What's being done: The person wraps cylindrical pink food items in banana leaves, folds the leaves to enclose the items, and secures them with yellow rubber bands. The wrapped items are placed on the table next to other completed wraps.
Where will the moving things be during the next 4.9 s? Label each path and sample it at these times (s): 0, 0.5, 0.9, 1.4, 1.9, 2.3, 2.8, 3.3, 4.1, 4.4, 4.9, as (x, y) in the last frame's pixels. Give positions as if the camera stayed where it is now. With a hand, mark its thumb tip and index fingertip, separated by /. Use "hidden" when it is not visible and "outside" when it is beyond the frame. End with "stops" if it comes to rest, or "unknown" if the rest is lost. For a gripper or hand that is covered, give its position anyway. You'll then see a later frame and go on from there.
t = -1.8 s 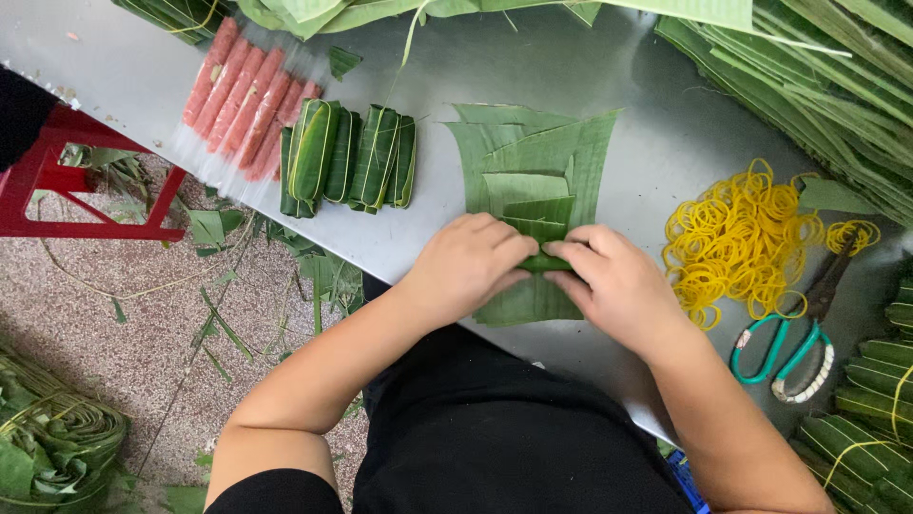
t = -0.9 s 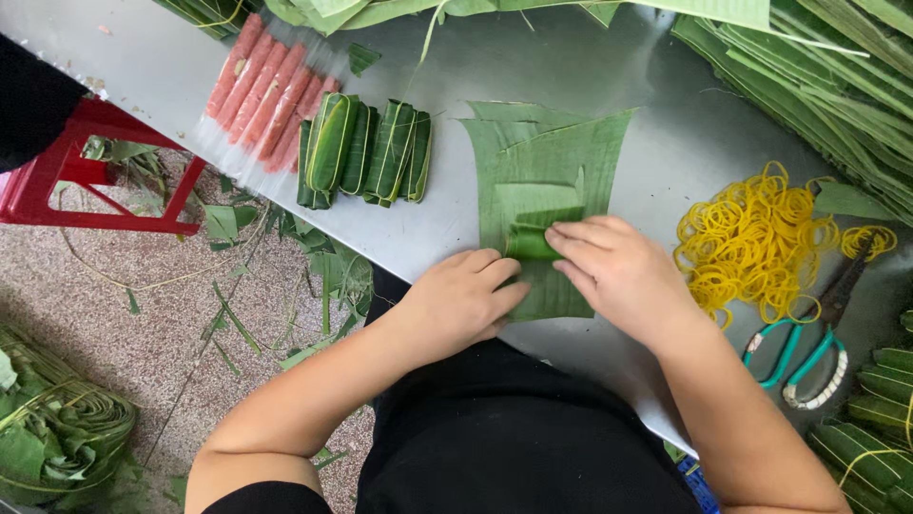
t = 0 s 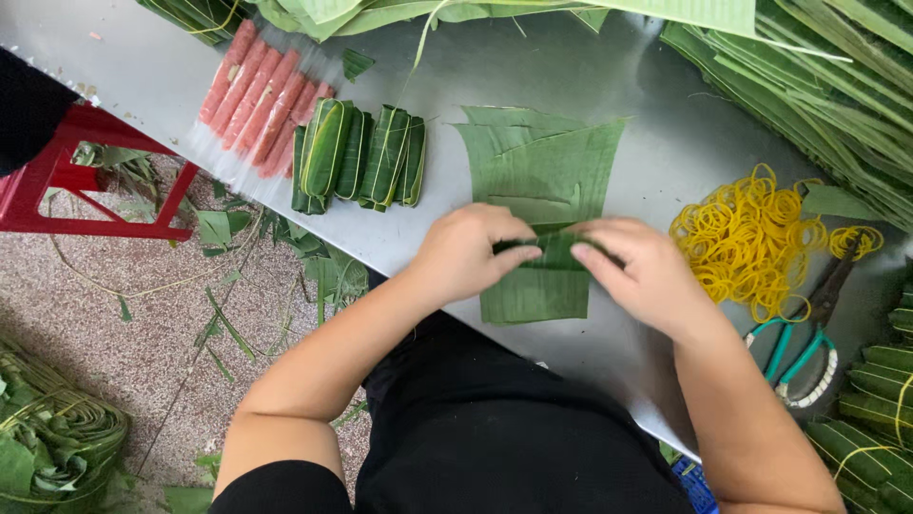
rolled banana leaf parcel: (551, 248) (547, 246) (541, 249) (540, 219) (534, 227) (527, 260) (536, 287) (523, 253) (526, 256) (551, 298) (536, 312)
left hand: (532, 255)/(531, 242) (536, 270)/(538, 243) (534, 260)/(527, 242) (533, 237)/(526, 206) (522, 250)/(511, 201) (538, 301)/(534, 260) (530, 324)/(550, 251) (531, 297)/(522, 208) (538, 294)/(531, 203) (527, 349)/(540, 215) (528, 320)/(558, 255)
right hand: (567, 263)/(567, 233) (551, 275)/(553, 240) (554, 271)/(551, 245) (556, 239)/(552, 209) (560, 245)/(559, 196) (558, 255)/(545, 221) (592, 263)/(600, 259) (534, 360)/(536, 309) (524, 333)/(526, 261) (551, 336)/(551, 260) (534, 335)/(529, 282)

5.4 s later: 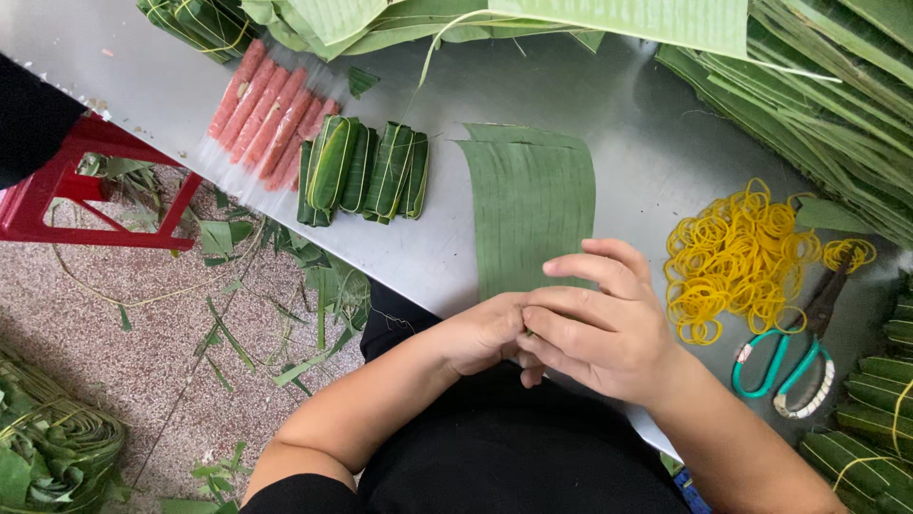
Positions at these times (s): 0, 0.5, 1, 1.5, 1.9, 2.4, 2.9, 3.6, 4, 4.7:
rolled banana leaf parcel: (528, 337) (562, 329) (579, 325) (559, 307) (546, 303) (527, 348) (494, 260) (512, 318) (531, 273) (363, 206)
yellow rubber band: hidden hidden hidden hidden hidden (584, 271) (505, 258) (545, 274) (560, 283) (368, 212)
left hand: (515, 318)/(573, 324) (541, 375)/(568, 271) (561, 353)/(587, 283) (561, 360)/(541, 252) (544, 368)/(537, 239) (513, 396)/(530, 266) (507, 314)/(494, 214) (549, 345)/(485, 282) (550, 321)/(518, 215) (383, 265)/(373, 166)
right hand: (527, 338)/(532, 317) (584, 288)/(573, 255) (601, 303)/(588, 283) (689, 230)/(696, 220) (723, 236)/(730, 239) (587, 274)/(573, 284) (520, 321)/(528, 314) (560, 292)/(533, 245) (561, 337)/(546, 270) (578, 139)/(545, 145)

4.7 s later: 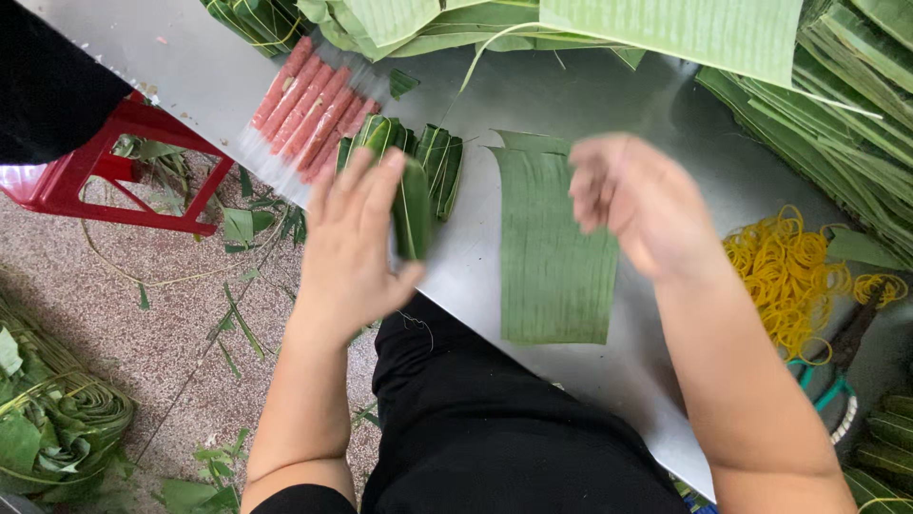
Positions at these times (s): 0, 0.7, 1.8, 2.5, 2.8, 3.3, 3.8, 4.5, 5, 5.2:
rolled banana leaf parcel: (412, 210) (400, 180) stops
large light green banana leaf: (671, 31) (532, 164) (467, 204) (416, 193) (151, 193) (461, 209) (528, 285) (504, 265) (544, 378) (546, 351)
thin banana leaf edge strip: hidden hidden hidden hidden (659, 246) (156, 448) hidden hidden hidden hidden
left hand: (414, 268)/(416, 170) (464, 213)/(477, 185) (475, 246)/(484, 225) (469, 236)/(482, 213) (218, 201)/(239, 177) (489, 274)/(494, 248) (516, 268)/(541, 269) (491, 231)/(520, 232) (551, 360)/(553, 351) (547, 356)/(546, 342)
right hand: (619, 160)/(584, 163) (569, 280)/(562, 244) (619, 284)/(589, 316) (571, 320)/(576, 337) (882, 231)/(798, 259) (518, 297)/(560, 205) (517, 399)/(512, 341) (725, 279)/(722, 278) (533, 316)/(567, 316) (549, 303)/(563, 298)

